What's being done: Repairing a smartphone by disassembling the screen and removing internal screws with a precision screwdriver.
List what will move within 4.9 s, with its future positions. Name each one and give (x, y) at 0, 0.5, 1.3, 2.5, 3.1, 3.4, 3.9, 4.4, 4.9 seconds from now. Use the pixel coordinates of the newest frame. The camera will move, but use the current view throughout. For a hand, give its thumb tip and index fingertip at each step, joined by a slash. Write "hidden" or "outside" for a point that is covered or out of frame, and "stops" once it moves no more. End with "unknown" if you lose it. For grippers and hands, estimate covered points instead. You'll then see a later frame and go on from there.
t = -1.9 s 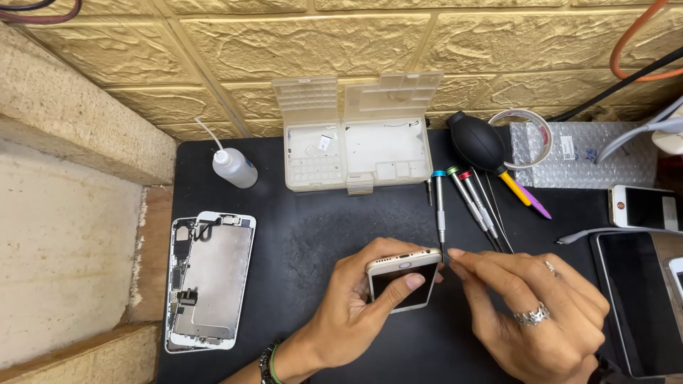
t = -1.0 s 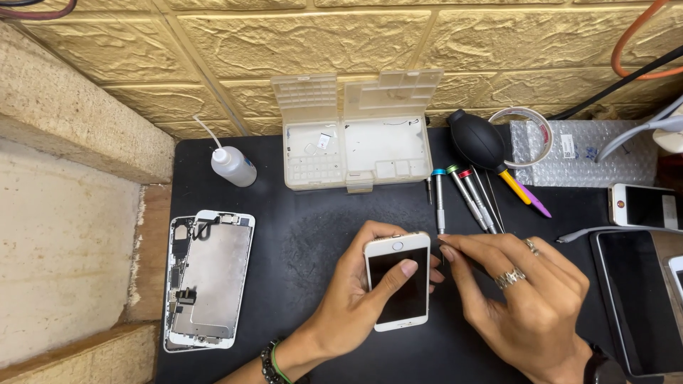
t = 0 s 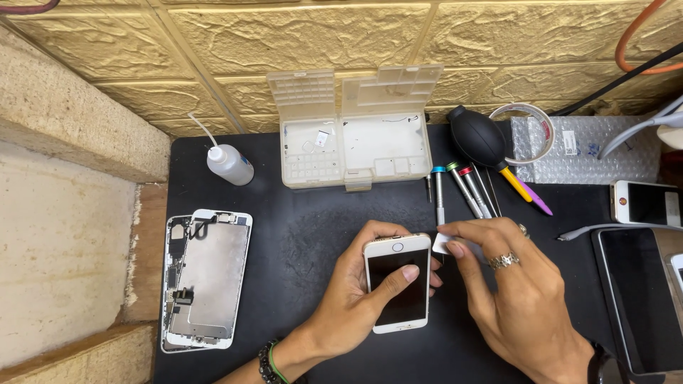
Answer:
thin metal pry tool: (443, 244) (441, 244) (438, 253) (438, 251) (444, 240) (441, 245) (441, 252) (441, 258) (482, 250)
left hand: (416, 268)/(411, 245) (417, 274)/(414, 249) (418, 277)/(417, 256) (417, 275)/(416, 258) (418, 275)/(417, 258) (417, 273)/(414, 253) (418, 276)/(415, 255) (420, 281)/(422, 262) (414, 268)/(407, 250)
right hand: (457, 242)/(450, 235) (453, 247)/(452, 237) (449, 250)/(448, 252) (443, 252)/(442, 244) (452, 246)/(438, 231) (447, 246)/(451, 239) (447, 249)/(454, 250) (445, 258)/(446, 259) (461, 246)/(457, 236)

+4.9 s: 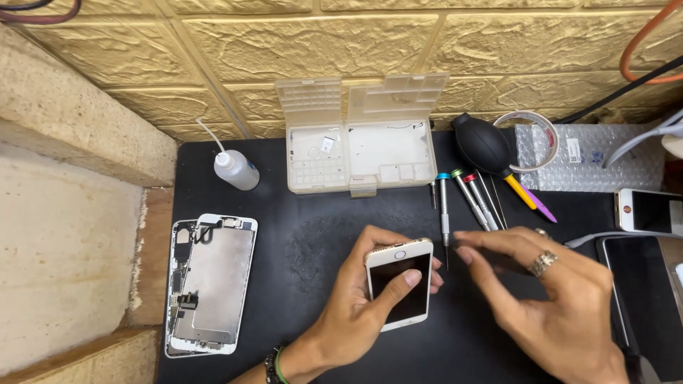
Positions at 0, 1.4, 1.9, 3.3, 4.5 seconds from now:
white and gold smartphone: (399, 284) (408, 289) (406, 287) (413, 288) (406, 287)
thin metal pry tool: (486, 256) (448, 263) (447, 260) (456, 256) (452, 258)
left hand: (417, 273)/(411, 256) (425, 285)/(428, 266) (425, 283)/(428, 262) (429, 285)/(438, 264) (421, 273)/(426, 257)
right hand: (464, 251)/(460, 242) (467, 252)/(458, 257) (476, 260)/(453, 254) (466, 275)/(462, 249) (454, 268)/(456, 263)

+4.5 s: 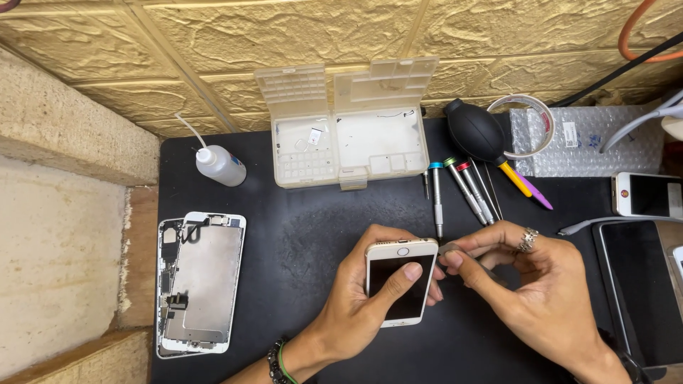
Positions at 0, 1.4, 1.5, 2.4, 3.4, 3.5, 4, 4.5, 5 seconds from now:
white and gold smartphone: (400, 282) (393, 276) (394, 276) (390, 272) (388, 271) (389, 271) (385, 267) (385, 269) (378, 260)
thin metal pry tool: (447, 250) (439, 251) (439, 251) (433, 254) (429, 257) (430, 256) (426, 256) (424, 255) (418, 258)
left hand: (415, 268)/(420, 250) (409, 259)/(411, 244) (410, 260)/(410, 244) (405, 255)/(405, 239) (403, 252)/(400, 238) (403, 253)/(404, 238) (400, 249)/(396, 233) (399, 249)/(396, 233) (389, 236)/(385, 226)
right hand: (449, 260)/(452, 255) (440, 262)/(448, 257) (440, 260)/(448, 260) (436, 266)/(443, 263) (434, 268)/(437, 268) (436, 266)/(435, 265) (429, 264)/(432, 260) (426, 263)/(422, 260) (423, 266)/(422, 259)

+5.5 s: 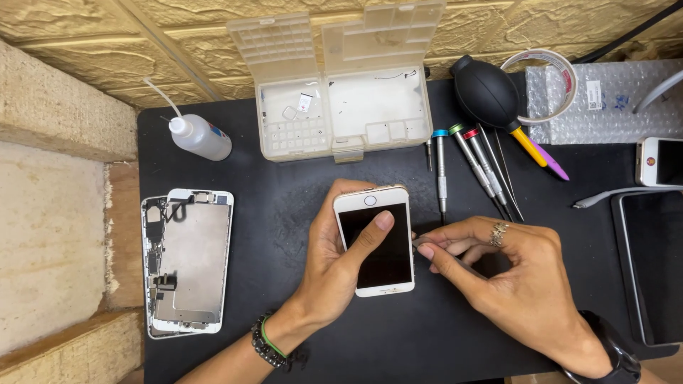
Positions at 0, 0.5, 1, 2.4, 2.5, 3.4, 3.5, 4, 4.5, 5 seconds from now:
white and gold smartphone: (376, 241) (381, 247) (372, 237) (361, 227) stops
thin metal pry tool: (420, 242) (423, 247) (417, 248) (413, 265) stops
left hand: (389, 217)/(383, 200) (394, 221)/(390, 205) (380, 208)/(373, 196) (365, 195)/(358, 184) (367, 196)/(358, 184) (366, 199)/(361, 184) (367, 198)/(359, 184) (366, 201)/(358, 184) (367, 200)/(361, 184) (362, 196)/(364, 189)
right hand: (422, 248)/(424, 240) (427, 255)/(419, 249) (419, 255)/(422, 250) (416, 272)/(412, 267) (415, 275)/(412, 266) (417, 274)/(414, 267) (417, 277)/(413, 270) (414, 273)/(410, 268) (414, 278)/(414, 269) (413, 277)/(411, 273)

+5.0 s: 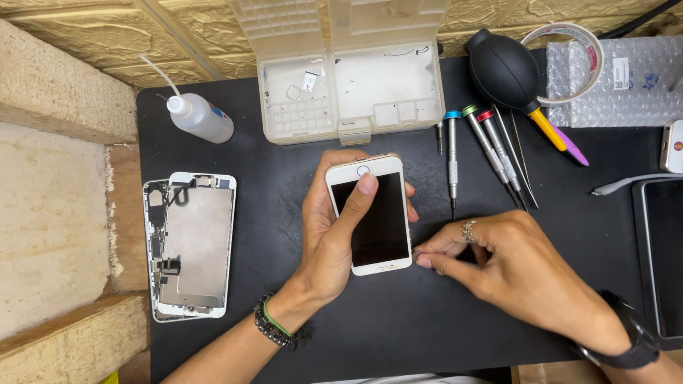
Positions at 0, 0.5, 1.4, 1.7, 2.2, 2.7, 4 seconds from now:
white and gold smartphone: (370, 215) (372, 217) (375, 219) (369, 216) (408, 247) (434, 255) (404, 211)
thin metal pry tool: (418, 255) (421, 261) (432, 264) (431, 263) (488, 217) (509, 235) (507, 239)
left hand: (371, 179)/(372, 171) (378, 184)/(378, 171) (414, 215)/(379, 174) (411, 210)/(374, 170) (435, 256)/(427, 220) (453, 278)/(444, 251) (382, 194)/(356, 181)
right hand: (421, 263)/(419, 259) (422, 267)/(420, 270) (430, 272)/(430, 269) (434, 266)/(431, 273) (492, 212)/(504, 214) (438, 268)/(460, 236) (446, 232)/(473, 234)

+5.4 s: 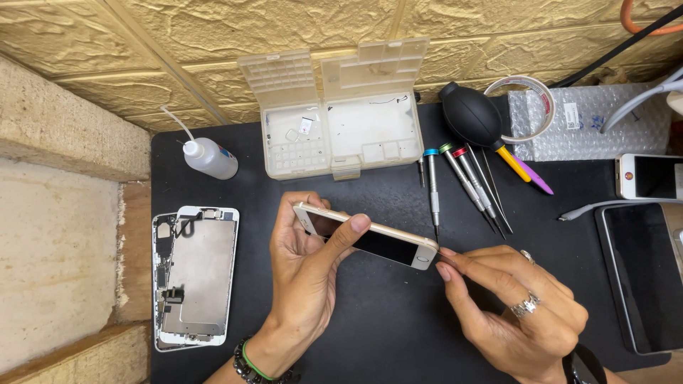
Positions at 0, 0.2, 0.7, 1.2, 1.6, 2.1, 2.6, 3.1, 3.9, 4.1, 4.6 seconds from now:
white and gold smartphone: (366, 237) (364, 237) (363, 237) (365, 238) (364, 239) (365, 239) (370, 246) (374, 250) (372, 251) (373, 253) (380, 256)
thin metal pry tool: (441, 257) (439, 257) (438, 255) (434, 255) (435, 257) (467, 269) (469, 269) (468, 280) (470, 277) (474, 266) (466, 277)
left hand: (363, 222)/(321, 217) (364, 222)/(320, 215) (370, 223)/(322, 222) (378, 227)/(329, 217) (380, 227)/(331, 219) (382, 228)/(333, 221) (393, 234)/(343, 226) (394, 236)/(352, 226) (397, 239)/(355, 226) (398, 240)/(357, 225) (397, 237)/(369, 222)
right hand: (440, 253)/(449, 260) (437, 253)/(449, 261) (440, 260)/(443, 255) (436, 260)/(438, 251) (439, 257)/(439, 256) (439, 259)/(438, 256) (434, 266)/(429, 255) (434, 271)/(432, 261) (440, 274)/(426, 263) (434, 270)/(426, 266) (431, 269)/(428, 258)

